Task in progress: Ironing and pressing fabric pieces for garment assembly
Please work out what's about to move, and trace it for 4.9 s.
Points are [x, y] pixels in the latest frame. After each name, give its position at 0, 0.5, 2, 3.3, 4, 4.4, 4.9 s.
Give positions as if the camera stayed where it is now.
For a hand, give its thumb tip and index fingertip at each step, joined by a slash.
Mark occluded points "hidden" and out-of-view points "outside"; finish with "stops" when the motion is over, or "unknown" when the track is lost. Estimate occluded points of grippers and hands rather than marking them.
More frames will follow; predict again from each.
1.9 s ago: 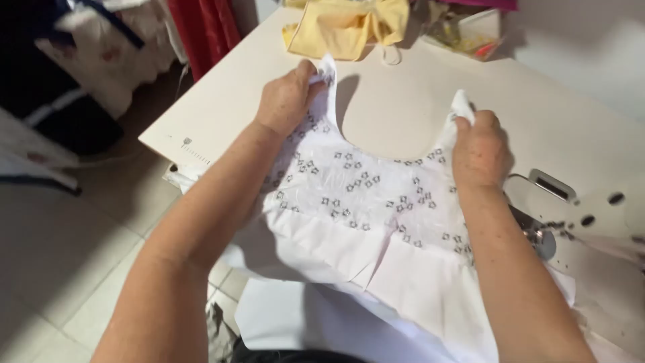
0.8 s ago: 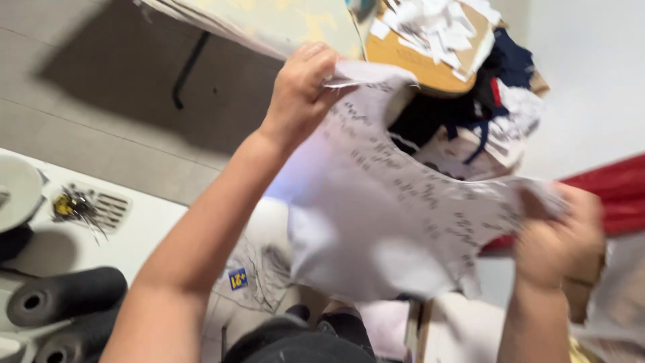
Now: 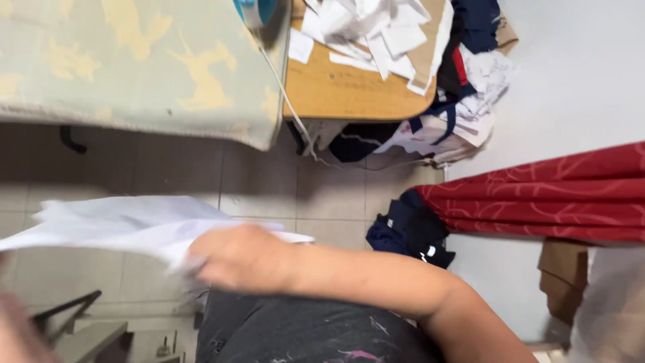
white garment panel with floral yoke: [131, 227] outside [94, 60] [75, 4] [82, 22] [73, 11] outside
right hand: [200, 273]/[187, 263] [12, 9]/outside [142, 16]/outside [210, 39]/[224, 25] [202, 31]/[212, 34] [173, 7]/[182, 4] outside

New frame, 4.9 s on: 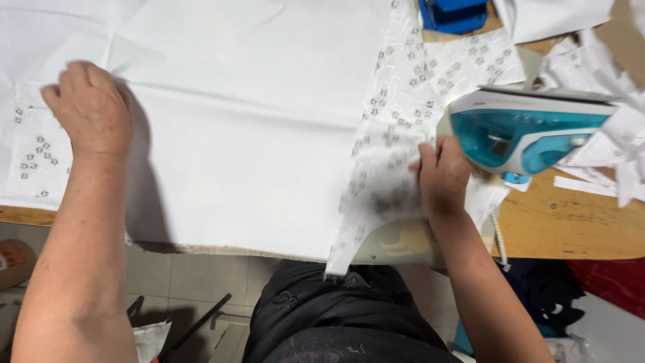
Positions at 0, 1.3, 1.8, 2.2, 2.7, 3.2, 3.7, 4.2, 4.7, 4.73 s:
teal and white steam iron: [526, 131] [522, 134] [528, 130] [566, 206] [449, 191] [400, 192] [444, 203] [388, 176] [372, 229] [375, 233]
left hand: [103, 83]/[102, 83] [443, 216]/[449, 171] [451, 217]/[451, 173] [435, 182]/[459, 158] [318, 214]/[294, 185] [337, 214]/[328, 217] [349, 205]/[347, 143] [347, 230]/[345, 199] [325, 264]/[328, 258] [320, 266]/[326, 263]
right hand: [426, 146]/[431, 155] [510, 184]/[517, 185] [492, 160]/[519, 160] [576, 245]/[591, 221] [444, 194]/[452, 169] [400, 199]/[405, 168] [450, 209]/[453, 175] [385, 179]/[402, 151] [385, 248]/[382, 211] [389, 251]/[384, 214]

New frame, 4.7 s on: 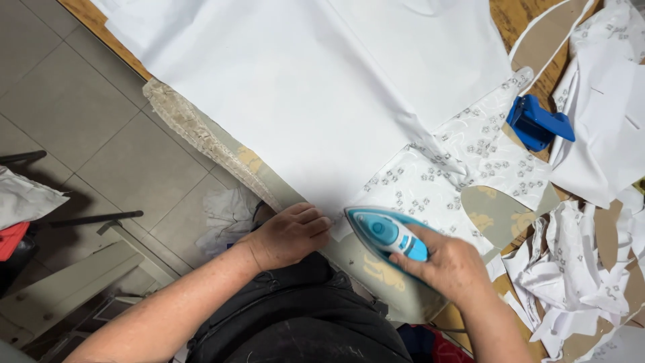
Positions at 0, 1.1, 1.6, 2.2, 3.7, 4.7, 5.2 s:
white garment panel with floral yoke: [338, 86] [338, 86] [331, 74] [336, 68] [330, 60] [316, 75] [316, 75]
teal and white steam iron: [391, 237] [522, 279] [522, 279] [522, 279] [522, 279] [506, 261] [429, 190]
left hand: [318, 235]/[326, 236] [359, 214]/[352, 210] [355, 226]/[350, 219] [351, 235]/[342, 229] [362, 167]/[393, 171] [273, 77]/[276, 68] [340, 230]/[363, 201]
right hand: [394, 259]/[401, 228] [449, 292]/[469, 291] [331, 235]/[351, 211] [357, 217]/[364, 217] [377, 215]/[383, 218] [507, 279]/[531, 274] [425, 180]/[452, 185]

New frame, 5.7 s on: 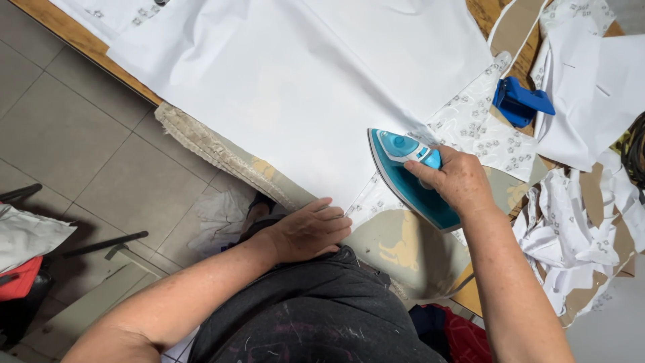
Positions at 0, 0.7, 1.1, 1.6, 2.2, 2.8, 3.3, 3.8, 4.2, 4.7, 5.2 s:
teal and white steam iron: [411, 173] [363, 195] [339, 207] [403, 163] [416, 218] [437, 189] [401, 164] [355, 197] [382, 182] [408, 167] [506, 270]
left hand: [339, 249]/[348, 230] [333, 230]/[330, 237] [328, 233]/[312, 238] [324, 235]/[310, 241] [400, 175]/[411, 157] [378, 185]/[385, 143] [328, 228]/[337, 223] [311, 214]/[311, 207] [315, 226]/[314, 215] [327, 218]/[330, 211] [295, 192]/[299, 183]
right hand: [405, 166]/[426, 161] [358, 195]/[378, 186] [342, 218]/[362, 200] [394, 158]/[415, 161] [408, 221]/[428, 206] [437, 185]/[457, 178] [394, 157]/[415, 153] [352, 197]/[374, 190] [371, 183]/[396, 181] [403, 156]/[427, 158] [508, 287]/[537, 275]

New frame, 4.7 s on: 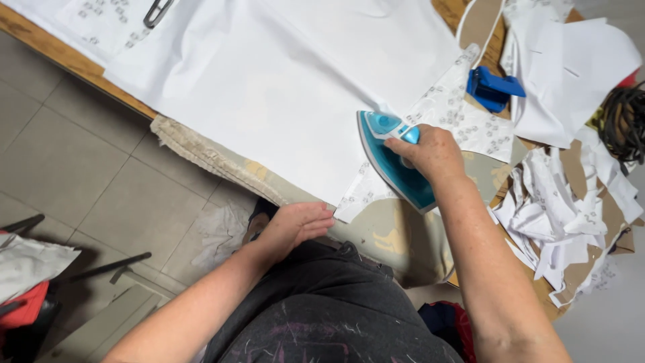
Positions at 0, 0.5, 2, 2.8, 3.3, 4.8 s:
white garment panel with floral yoke: [297, 81] [297, 81] [317, 132] [327, 127] [326, 101] [293, 69]
teal and white steam iron: [395, 154] [497, 245] [552, 286] stops
grey-green ironing pad with yellow pattern: [378, 232] [378, 232] [378, 232] [378, 232] [378, 232] [424, 161]
left hand: [322, 209]/[326, 204] [290, 186]/[293, 179] [222, 200]/[209, 214] [290, 239]/[280, 242] [477, 140]/[471, 104] [459, 106]/[479, 74]
right hand: [388, 143]/[411, 144] [502, 260]/[529, 246] [443, 277]/[444, 276] [471, 272]/[470, 263] [469, 169]/[487, 158] [476, 178]/[483, 170]

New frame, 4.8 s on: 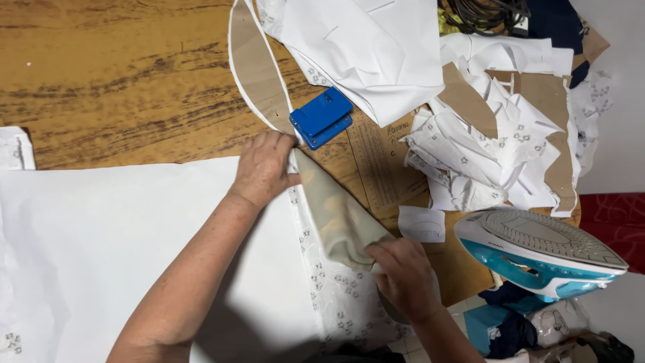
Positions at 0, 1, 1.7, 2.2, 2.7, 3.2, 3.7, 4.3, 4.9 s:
white garment panel with floral yoke: [161, 262] [203, 255] [224, 243] stops
teal and white steam iron: [539, 257] [539, 257] [539, 257] [539, 257] [513, 307] [384, 354] [348, 355] [379, 357] [342, 351]
grey-green ironing pad with yellow pattern: [338, 217] [361, 170] [365, 164] stops
left hand: [305, 185]/[292, 143] [267, 170]/[278, 151] outside/[316, 334] outside outside outside outside [303, 347]/[307, 341] [282, 362]/[281, 345]
right hand: [373, 253]/[370, 246] [408, 199]/[410, 189] [344, 337]/[339, 303] [511, 322]/[537, 314] [517, 358]/[522, 360] outside outside outside outside/[340, 359]

